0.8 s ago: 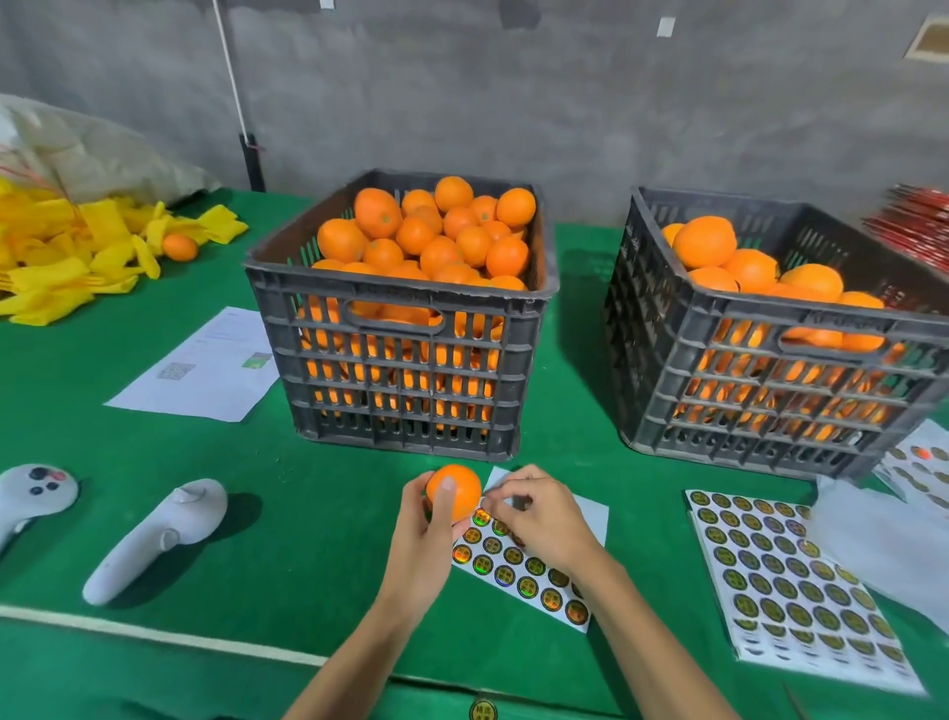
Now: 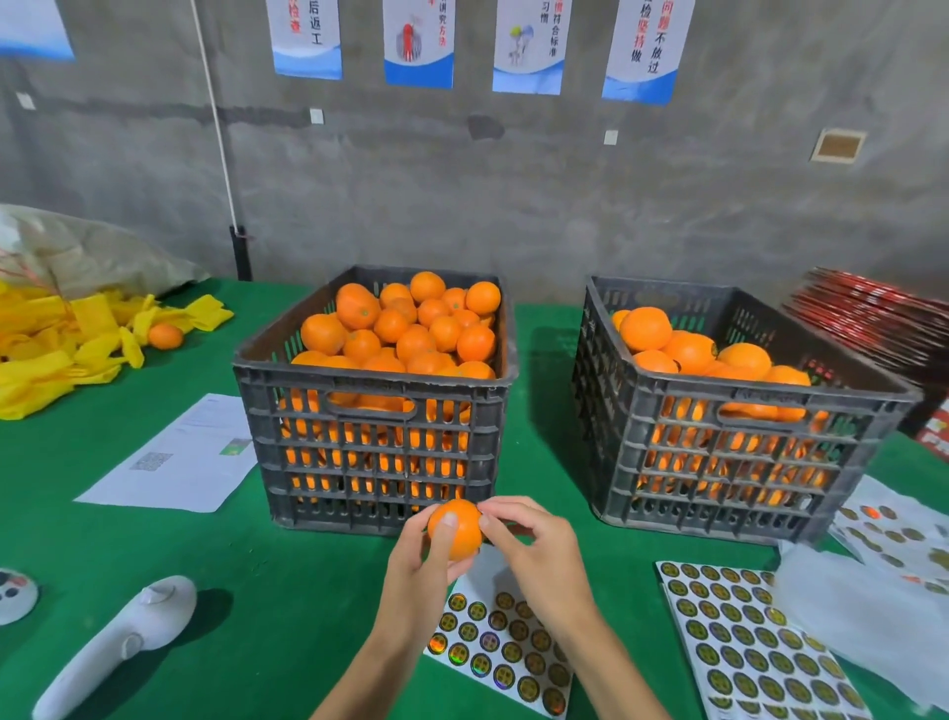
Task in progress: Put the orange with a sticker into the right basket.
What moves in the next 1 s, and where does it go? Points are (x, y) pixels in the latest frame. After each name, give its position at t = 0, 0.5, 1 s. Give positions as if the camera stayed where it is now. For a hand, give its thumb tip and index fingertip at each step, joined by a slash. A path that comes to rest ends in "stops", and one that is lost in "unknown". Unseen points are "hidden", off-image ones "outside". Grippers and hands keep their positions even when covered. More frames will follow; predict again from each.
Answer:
orange: (455, 528) (575, 419) (743, 315)
left hand: (453, 517)/(455, 510) (558, 418)/(552, 411) (590, 330)/(583, 312)
right hand: (483, 519)/(477, 507) (559, 446)/(598, 393) (739, 328)/(769, 293)

